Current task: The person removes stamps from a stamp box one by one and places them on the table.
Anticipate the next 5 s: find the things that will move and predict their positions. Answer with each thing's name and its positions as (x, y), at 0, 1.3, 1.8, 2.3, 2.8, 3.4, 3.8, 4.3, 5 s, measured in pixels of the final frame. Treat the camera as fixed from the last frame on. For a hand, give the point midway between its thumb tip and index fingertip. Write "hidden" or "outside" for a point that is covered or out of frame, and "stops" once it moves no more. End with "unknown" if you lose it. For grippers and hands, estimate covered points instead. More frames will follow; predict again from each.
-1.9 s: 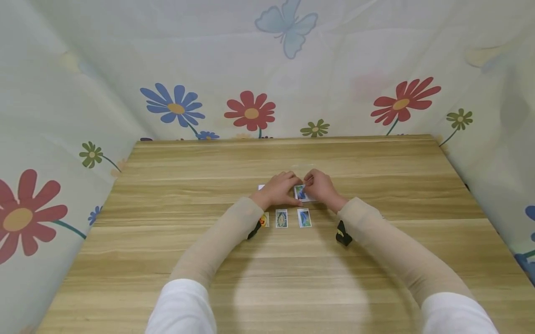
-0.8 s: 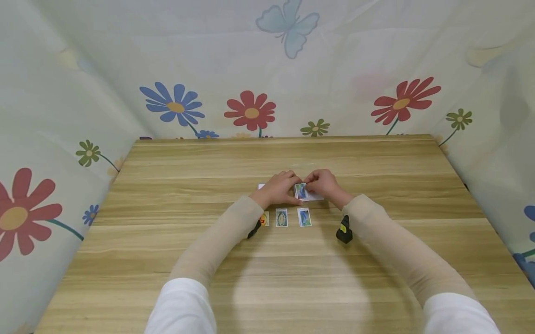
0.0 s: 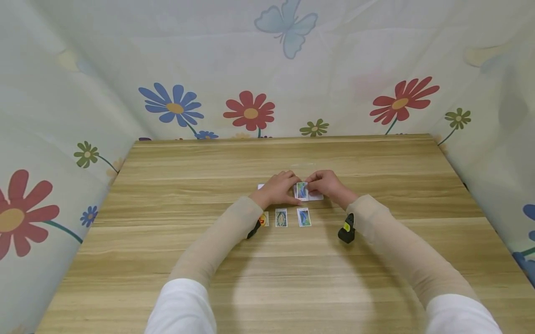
blue-green postage stamp: (303, 190) (312, 195) (317, 204) (320, 210) (321, 214) stops
right hand: (301, 184) (310, 189) (315, 197) (318, 204) (317, 205) (316, 206) (316, 206) (316, 205) (313, 192)

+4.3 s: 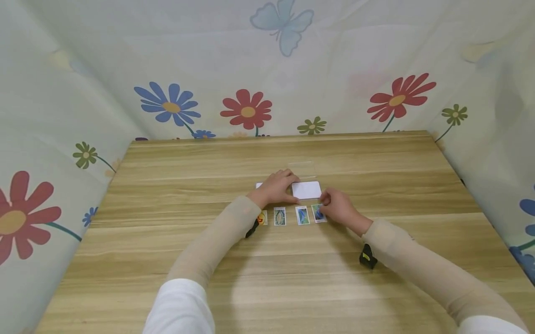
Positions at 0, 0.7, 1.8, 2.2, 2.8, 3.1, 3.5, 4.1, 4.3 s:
right hand: (315, 204) (312, 190) (308, 168) (304, 166) stops

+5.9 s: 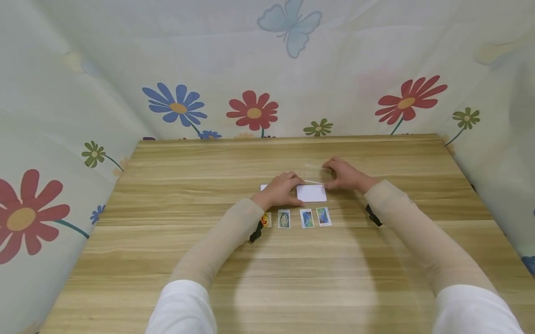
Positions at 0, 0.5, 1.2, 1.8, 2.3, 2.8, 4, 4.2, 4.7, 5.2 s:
clear plastic box lid: (318, 174) (318, 181) (317, 184) (315, 187) (313, 190) stops
right hand: (318, 176) (317, 181) (317, 184) (316, 188) (315, 191) stops

